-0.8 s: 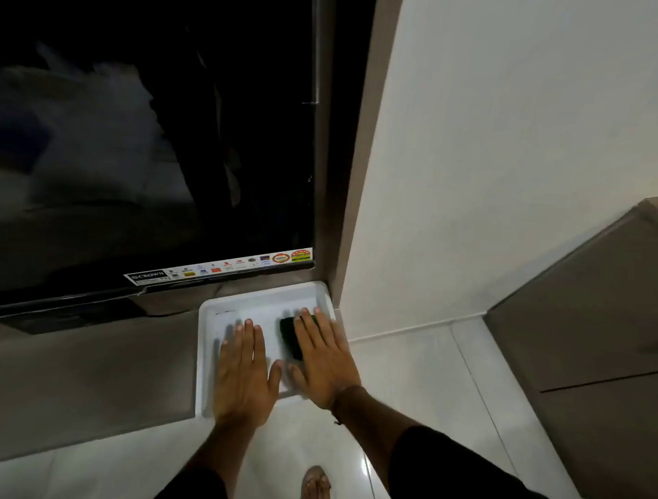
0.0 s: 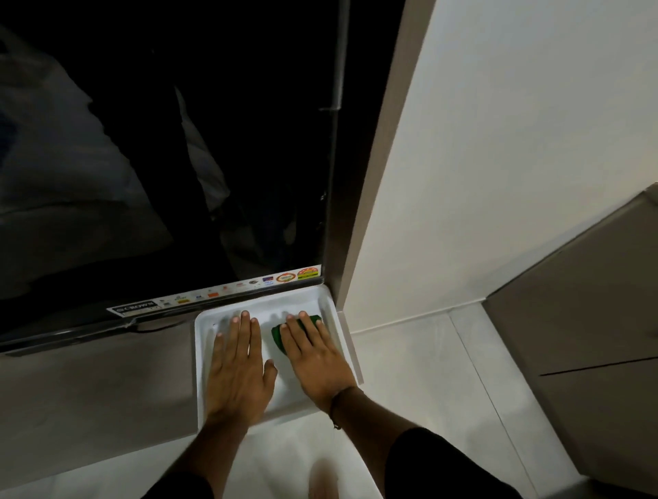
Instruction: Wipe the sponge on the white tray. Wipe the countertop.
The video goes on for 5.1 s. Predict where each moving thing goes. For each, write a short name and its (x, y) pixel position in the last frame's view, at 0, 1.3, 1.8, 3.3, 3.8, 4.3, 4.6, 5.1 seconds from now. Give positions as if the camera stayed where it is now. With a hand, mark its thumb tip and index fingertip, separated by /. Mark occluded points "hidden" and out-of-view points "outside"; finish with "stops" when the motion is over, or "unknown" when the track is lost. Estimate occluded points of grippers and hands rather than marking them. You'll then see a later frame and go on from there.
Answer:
green sponge: (294, 334) outside outside outside outside outside outside outside
left hand: (271, 361)/(250, 324) outside outside outside stops
right hand: (294, 357)/(288, 320) outside outside outside outside outside outside outside

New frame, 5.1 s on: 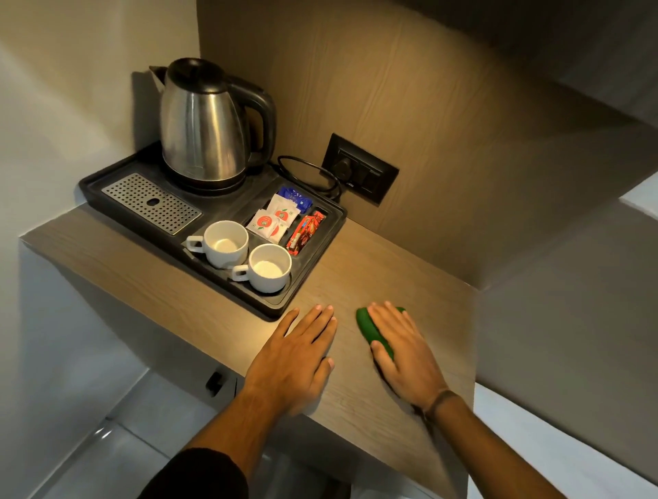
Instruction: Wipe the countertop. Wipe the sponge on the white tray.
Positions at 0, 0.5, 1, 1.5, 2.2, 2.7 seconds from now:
green sponge: (378, 328) (411, 369) (399, 360) (295, 475) hidden hidden
left hand: (332, 355)/(334, 314) (332, 356)/(333, 315) (327, 367)/(325, 321) outside unknown
right hand: (380, 330)/(379, 297) (398, 377)/(407, 337) (396, 376)/(400, 334) outside/(276, 450) unknown

